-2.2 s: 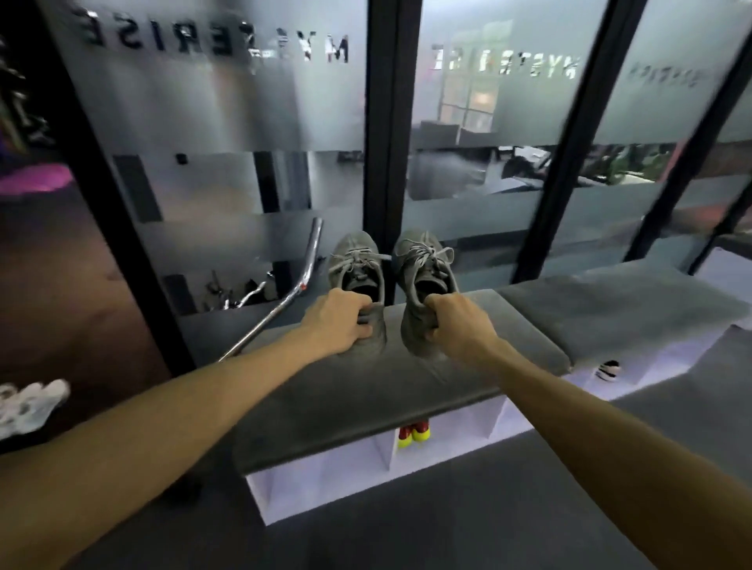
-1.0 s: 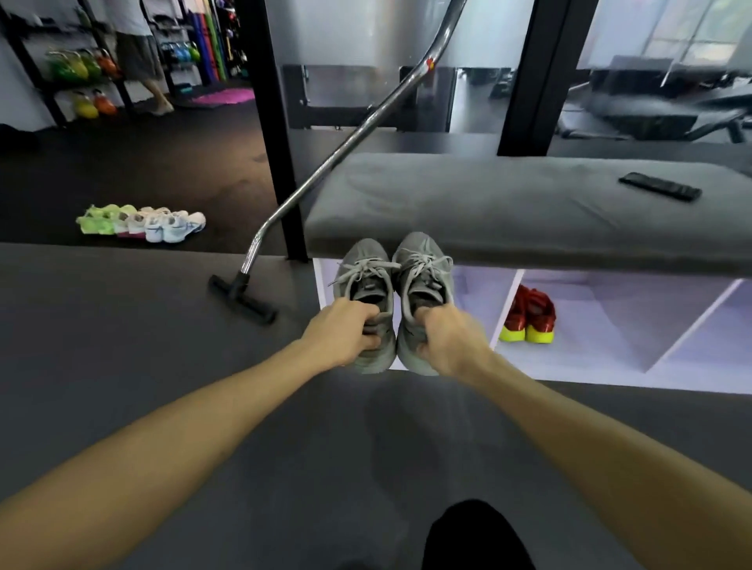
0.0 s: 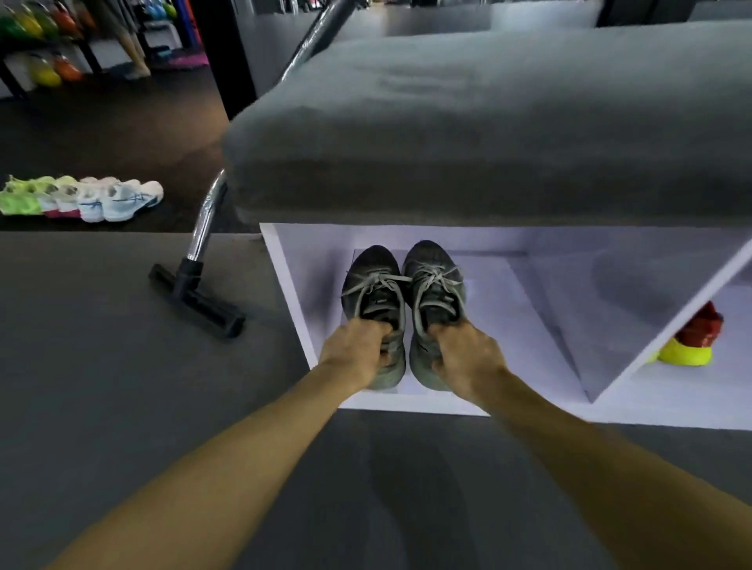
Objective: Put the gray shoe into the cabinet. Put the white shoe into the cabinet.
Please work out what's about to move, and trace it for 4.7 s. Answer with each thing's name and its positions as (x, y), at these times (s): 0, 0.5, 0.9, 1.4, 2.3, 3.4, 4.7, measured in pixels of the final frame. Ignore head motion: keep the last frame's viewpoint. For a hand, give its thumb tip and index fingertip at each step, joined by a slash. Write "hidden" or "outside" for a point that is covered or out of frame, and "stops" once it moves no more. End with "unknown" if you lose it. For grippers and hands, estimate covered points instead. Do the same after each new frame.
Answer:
gray sneaker: (375, 311) (373, 293) (372, 294) (365, 316) (365, 316) (365, 316) hidden
gray sneaker: (435, 310) (416, 294) (414, 295) (415, 318) (415, 318) (415, 318) hidden
left hand: (387, 350)/(388, 345) (376, 321)/(378, 313) (378, 343)/(375, 301) (388, 397)/(378, 342) unknown
right hand: (436, 351)/(431, 337) (415, 328)/(409, 312) (401, 342)/(408, 297) (423, 405)/(430, 327) unknown

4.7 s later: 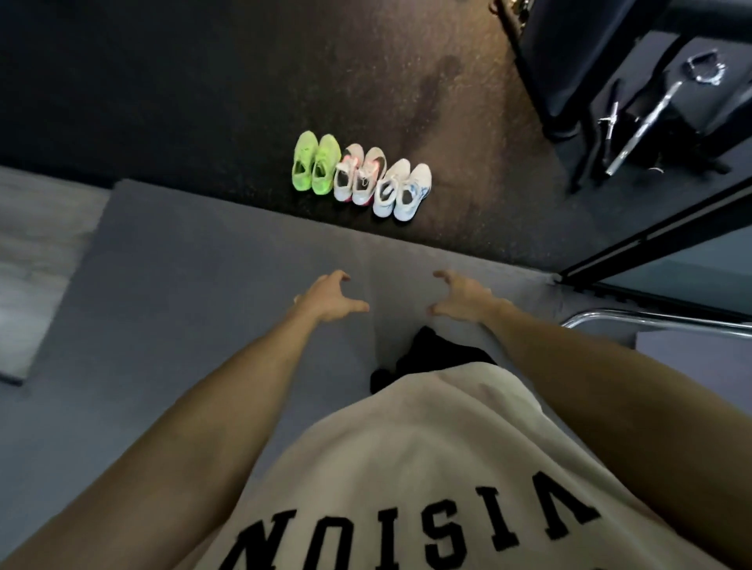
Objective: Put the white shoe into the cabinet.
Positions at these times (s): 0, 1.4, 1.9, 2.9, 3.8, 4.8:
white sneaker with blue accents: (391, 188) (391, 188) (393, 186) (416, 20) (483, 159) outside
white sneaker with blue accents: (412, 193) (412, 193) (415, 188) (457, 24) (459, 211) outside
left hand: (375, 299)/(349, 276) (379, 184)/(380, 174) (379, 209)/(381, 208) (390, 52)/(390, 53) (407, 167)/(414, 174) outside
right hand: (426, 305)/(434, 269) (391, 187)/(404, 184) (401, 211)/(403, 207) (427, 56)/(430, 51) (386, 218)/(402, 218) outside

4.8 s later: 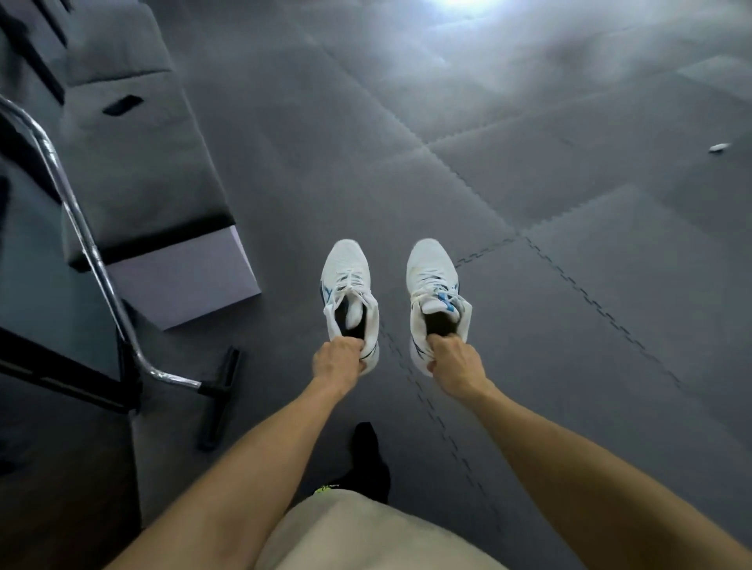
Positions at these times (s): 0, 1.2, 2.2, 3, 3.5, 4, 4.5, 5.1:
white sneaker with blue accents: (349, 302) (350, 89) (307, 17) (228, 35) (232, 36) (253, 101) (246, 174) (216, 217)
white sneaker with blue accents: (436, 302) (393, 81) (338, 1) (237, 15) (228, 23) (248, 91) (242, 162) (212, 206)
left hand: (365, 352)/(358, 349) (358, 120)/(355, 120) (322, 41)/(320, 43) (257, 52)/(253, 57) (261, 55)/(260, 58) (279, 112)/(279, 114) (268, 179)/(267, 183) (234, 223)/(229, 226)
right hand: (436, 351)/(433, 344) (396, 110)/(393, 111) (345, 22)/(343, 25) (263, 32)/(257, 35) (254, 38)/(250, 43) (271, 100)/(268, 104) (261, 166)/(258, 170) (228, 211)/(222, 215)

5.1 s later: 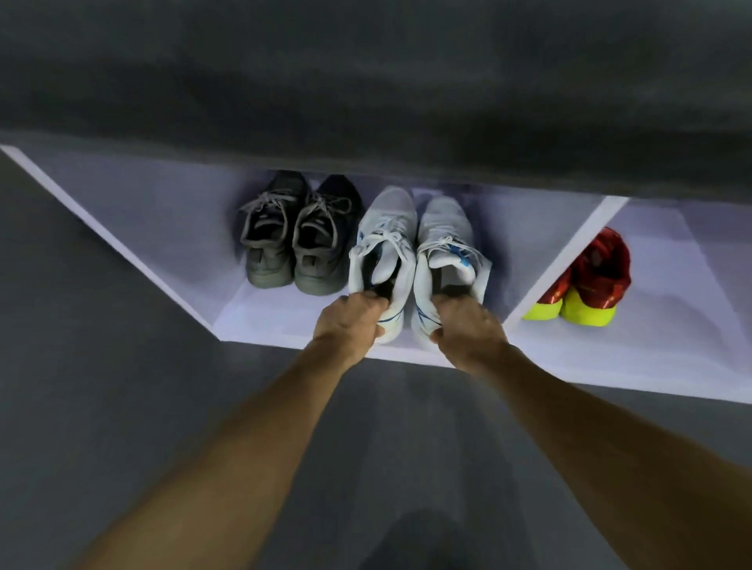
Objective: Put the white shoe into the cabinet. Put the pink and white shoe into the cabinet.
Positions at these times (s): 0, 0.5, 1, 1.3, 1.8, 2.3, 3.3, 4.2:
white sneaker with blue accents: (383, 261) (391, 240) (385, 254) (385, 254) (385, 254) (385, 254) (385, 254) hidden
white sneaker with blue accents: (448, 268) (444, 250) (447, 263) (447, 263) (447, 263) (447, 263) (447, 263) hidden
left hand: (379, 325)/(376, 309) (389, 282)/(392, 258) (384, 416)/(377, 348) outside unknown
right hand: (438, 323)/(433, 304) (434, 288)/(436, 258) (416, 419)/(435, 336) outside unknown

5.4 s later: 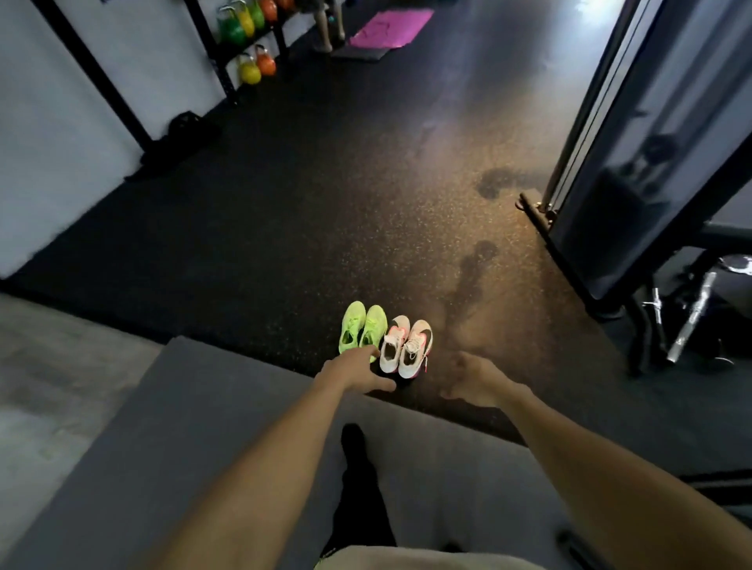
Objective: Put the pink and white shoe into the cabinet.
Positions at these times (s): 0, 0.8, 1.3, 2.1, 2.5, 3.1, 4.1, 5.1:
pink and white sneaker: (395, 343) (395, 343) (395, 343) (396, 323) (390, 279) (409, 217) (562, 396) hidden
pink and white sneaker: (416, 348) (416, 348) (416, 348) (418, 334) (418, 289) (449, 236) (566, 487) hidden
left hand: (397, 384)/(380, 355) (383, 307)/(380, 297) (388, 360)/(388, 350) (388, 347)/(388, 346) (386, 307)/(384, 305) (397, 256)/(397, 254) (477, 401)/(483, 403) outside
right hand: (438, 394)/(449, 365) (397, 313)/(408, 306) (400, 361)/(406, 356) (407, 356)/(406, 353) (404, 318)/(403, 314) (422, 270)/(424, 268) (466, 480)/(473, 479) outside

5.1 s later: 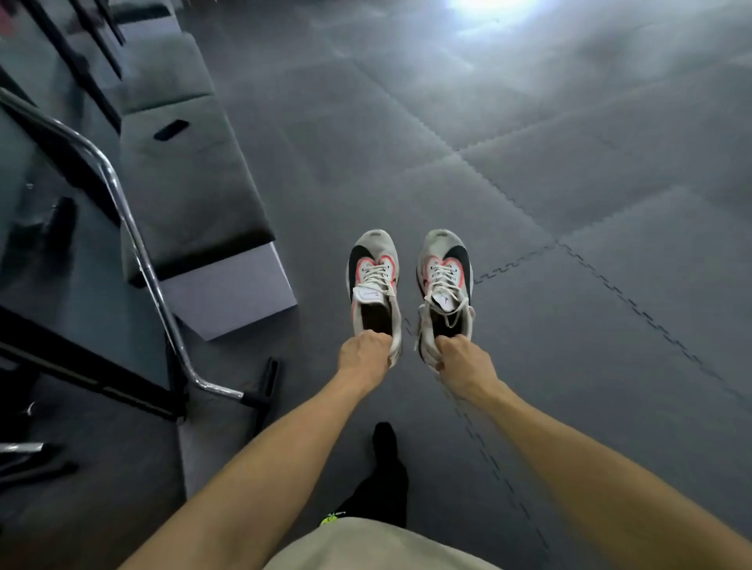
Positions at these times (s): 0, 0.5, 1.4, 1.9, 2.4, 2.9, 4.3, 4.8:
pink and white sneaker: (374, 294) (394, 174) (406, 70) (394, 27) (385, 5) outside (258, 19) (256, 64)
pink and white sneaker: (445, 296) (452, 166) (447, 59) (426, 17) outside outside (253, 4) (253, 53)
left hand: (381, 348)/(380, 344) (399, 215)/(397, 214) (415, 91)/(414, 94) (402, 47)/(400, 49) (393, 21)/(391, 23) (362, 5)/(361, 6) (282, 16)/(279, 20) (277, 59)/(275, 62)
right hand: (447, 355)/(445, 351) (450, 213)/(451, 211) (449, 88)/(448, 88) (429, 44)/(429, 43) (417, 15)/(416, 16) outside (278, 4)/(277, 6) (274, 50)/(273, 53)

